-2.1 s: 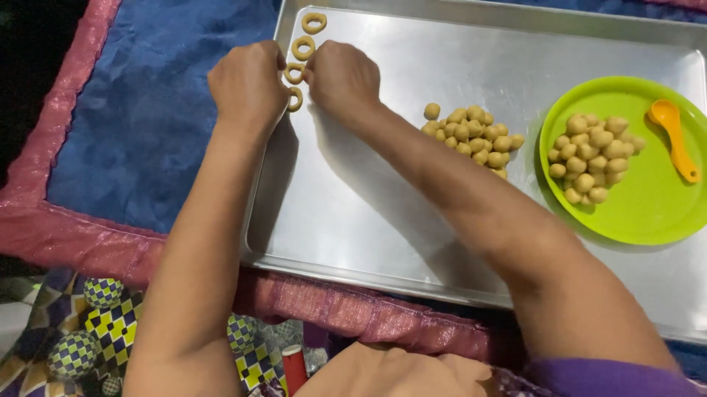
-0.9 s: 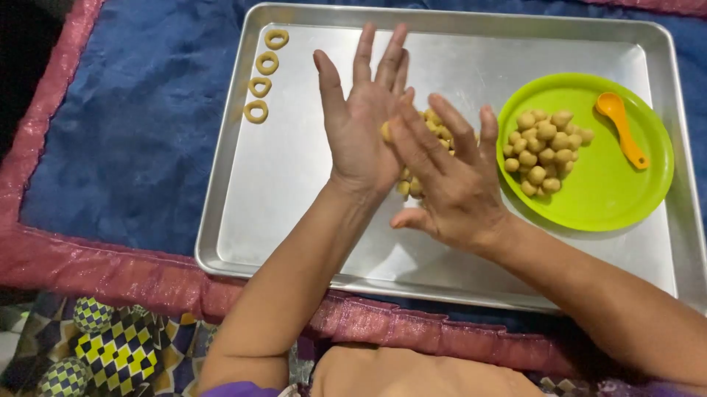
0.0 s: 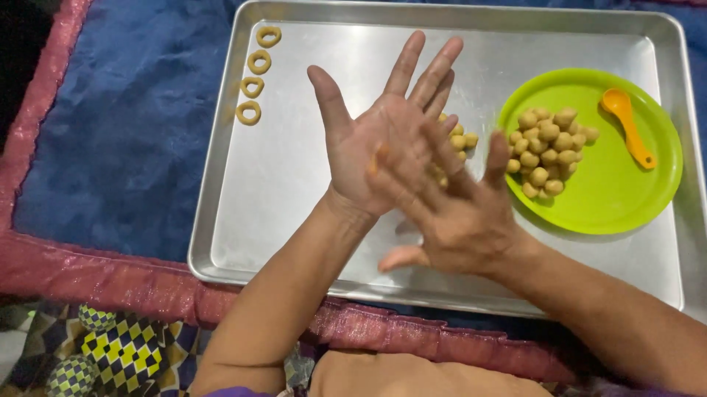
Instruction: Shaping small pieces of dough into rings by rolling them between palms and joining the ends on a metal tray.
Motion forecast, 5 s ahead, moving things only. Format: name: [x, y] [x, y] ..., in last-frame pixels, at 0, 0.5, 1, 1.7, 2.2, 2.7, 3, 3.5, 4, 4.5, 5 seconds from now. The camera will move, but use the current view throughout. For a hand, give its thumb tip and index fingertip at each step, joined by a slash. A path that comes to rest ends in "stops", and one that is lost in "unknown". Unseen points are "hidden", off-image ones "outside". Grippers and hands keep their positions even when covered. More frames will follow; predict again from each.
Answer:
yellow dough piece: [376, 163] [378, 163] [383, 155] [389, 143] [403, 145] [396, 140] [379, 154] [398, 139] [409, 134] [413, 135] [418, 136]
left hand: [306, 75]/[422, 31] [315, 72]/[433, 34] [317, 72]/[437, 32] [320, 75]/[438, 41] [318, 76]/[438, 41] [317, 75]/[437, 38] [319, 74]/[437, 38] [314, 72]/[436, 38] [316, 69]/[450, 37] [322, 73]/[438, 36] [323, 69]/[443, 35]
right hand: [376, 270]/[369, 169] [373, 260]/[372, 168] [378, 235]/[381, 138] [384, 251]/[381, 143] [390, 231]/[394, 116] [384, 231]/[390, 111] [377, 255]/[370, 161] [382, 227]/[392, 107] [402, 211]/[413, 84] [378, 235]/[372, 139] [376, 231]/[378, 131]

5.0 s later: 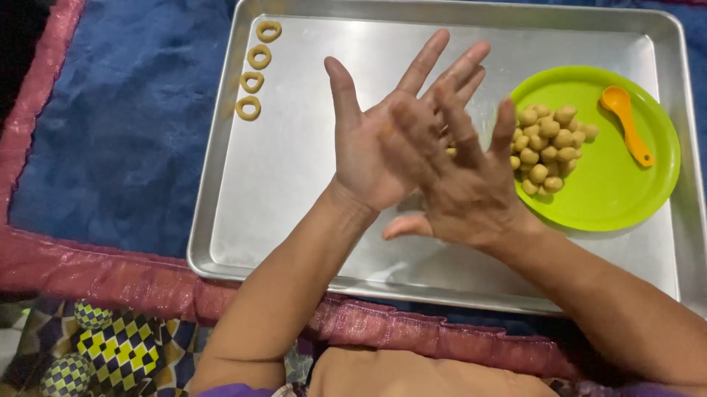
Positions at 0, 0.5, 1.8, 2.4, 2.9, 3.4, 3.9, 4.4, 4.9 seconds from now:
yellow dough piece: [413, 137] [417, 139] [444, 110] [381, 98] [245, 139] stops
yellow dough piece: hidden hidden hidden hidden hidden hidden hidden [396, 101] [401, 135]
left hand: [322, 68]/[441, 35] [369, 83]/[457, 49] [440, 117]/[436, 102] [378, 100]/[379, 86] [231, 135]/[231, 123] [235, 124]/[236, 118] [293, 52]/[285, 29] [332, 66]/[367, 32] [301, 82]/[402, 35]
right hand: [373, 231]/[376, 130] [414, 140]/[426, 133] [462, 107]/[467, 93] [403, 82]/[403, 77] [262, 128]/[261, 130] [259, 126]/[259, 123] [386, 101]/[372, 103] [396, 103]/[398, 86] [381, 206]/[400, 101]

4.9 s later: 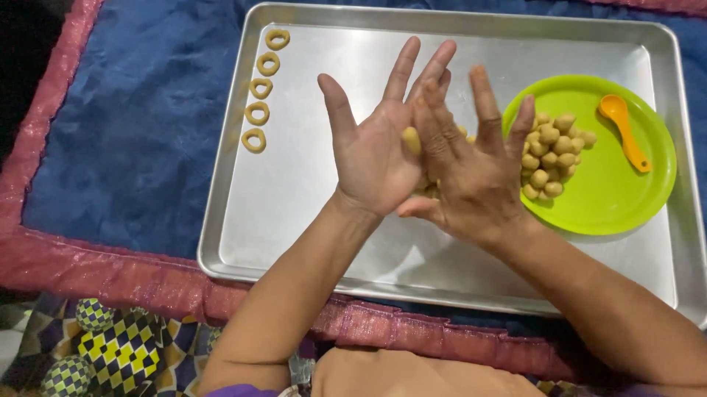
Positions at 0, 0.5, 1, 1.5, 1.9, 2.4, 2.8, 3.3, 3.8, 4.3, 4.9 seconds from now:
yellow dough piece: [412, 140] [406, 150] [410, 149] [402, 148] [389, 169] [398, 159] [392, 148] [386, 172] [396, 148] [415, 154] [440, 161]
left hand: [314, 86]/[416, 40] [315, 94]/[423, 51] [323, 95]/[428, 61] [323, 96]/[429, 65] [328, 96]/[435, 68] [326, 96]/[438, 67] [327, 92]/[433, 66] [332, 92]/[441, 68] [328, 90]/[439, 65] [334, 90]/[447, 72] [444, 122]/[462, 143]
right hand: [390, 211]/[412, 106] [392, 225]/[408, 124] [394, 229]/[407, 127] [390, 236]/[399, 134] [388, 268]/[380, 171] [387, 244]/[394, 143] [388, 244]/[391, 139] [377, 268]/[377, 176] [385, 239]/[395, 139] [382, 248]/[393, 141] [458, 135]/[465, 130]

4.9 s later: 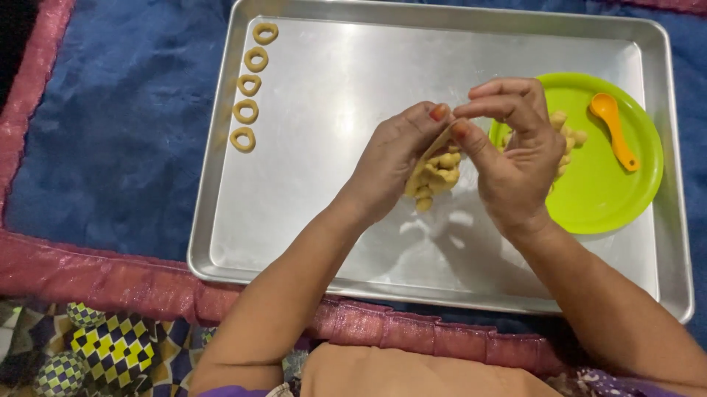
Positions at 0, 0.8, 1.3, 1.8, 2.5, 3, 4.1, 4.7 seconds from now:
yellow dough piece: [433, 152] [437, 129] [445, 133] [353, 128] [236, 159] [238, 166] stops
left hand: [436, 112]/[455, 134] [418, 110]/[415, 95] [426, 138]/[434, 128] [353, 126]/[354, 105] [232, 158]/[231, 143] [230, 139]/[232, 128] [327, 89]/[419, 46] [311, 94]/[416, 52]
right hand: [451, 125]/[458, 120] [470, 130]/[465, 113] [456, 133]/[452, 119] [372, 115]/[371, 110] [257, 151]/[258, 152] [285, 122]/[287, 124] [387, 228]/[403, 118] [369, 252]/[377, 162]

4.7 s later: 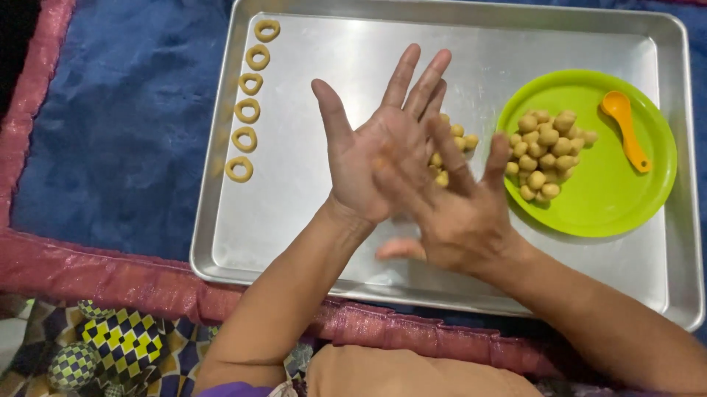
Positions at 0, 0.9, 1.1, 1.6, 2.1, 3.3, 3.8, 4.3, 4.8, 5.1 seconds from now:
yellow dough piece: [396, 152] [387, 163] [398, 148] [387, 155] [376, 163] [390, 139] [405, 146] [401, 146] [431, 150] [439, 116]
left hand: [312, 93]/[420, 49] [315, 96]/[429, 53] [317, 96]/[428, 59] [317, 88]/[424, 60] [323, 85]/[427, 60] [323, 84]/[438, 53] [333, 83]/[457, 58] [321, 86]/[447, 56] [427, 107]/[466, 128] [437, 113]/[446, 117]
right hand: [372, 253]/[380, 162] [380, 257]/[380, 163] [379, 235]/[396, 127] [378, 265]/[367, 170] [372, 259]/[369, 168] [377, 230]/[390, 123] [392, 238]/[400, 126] [389, 221]/[401, 111] [447, 132]/[455, 124] [455, 135]/[447, 109]

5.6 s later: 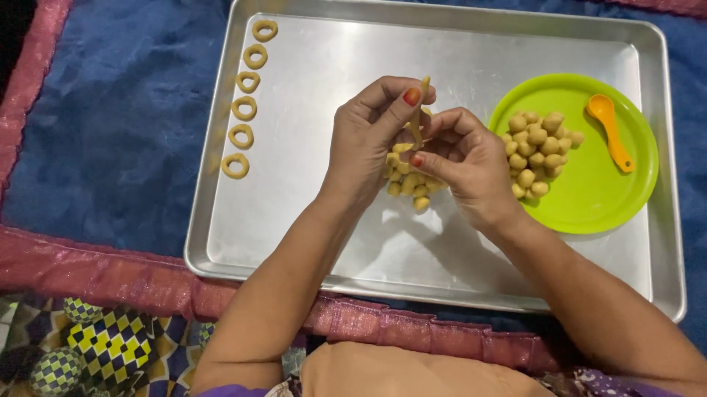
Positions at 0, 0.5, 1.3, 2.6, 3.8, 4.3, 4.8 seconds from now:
yellow dough piece: [419, 116] [445, 126] [401, 128] [226, 199] stops
yellow dough piece: hidden hidden hidden hidden [458, 138] [432, 146] [429, 148]
left hand: [415, 96]/[424, 96] [427, 118]/[422, 109] [392, 135]/[399, 107] [245, 154]/[241, 139] [416, 92]/[452, 69] [344, 97]/[445, 47] [332, 98]/[443, 57]
right hand: [414, 161]/[424, 133] [474, 121]/[470, 104] [401, 119]/[411, 110] [286, 158]/[289, 162] [457, 144]/[464, 123] [412, 225]/[440, 120] [406, 219]/[433, 118]

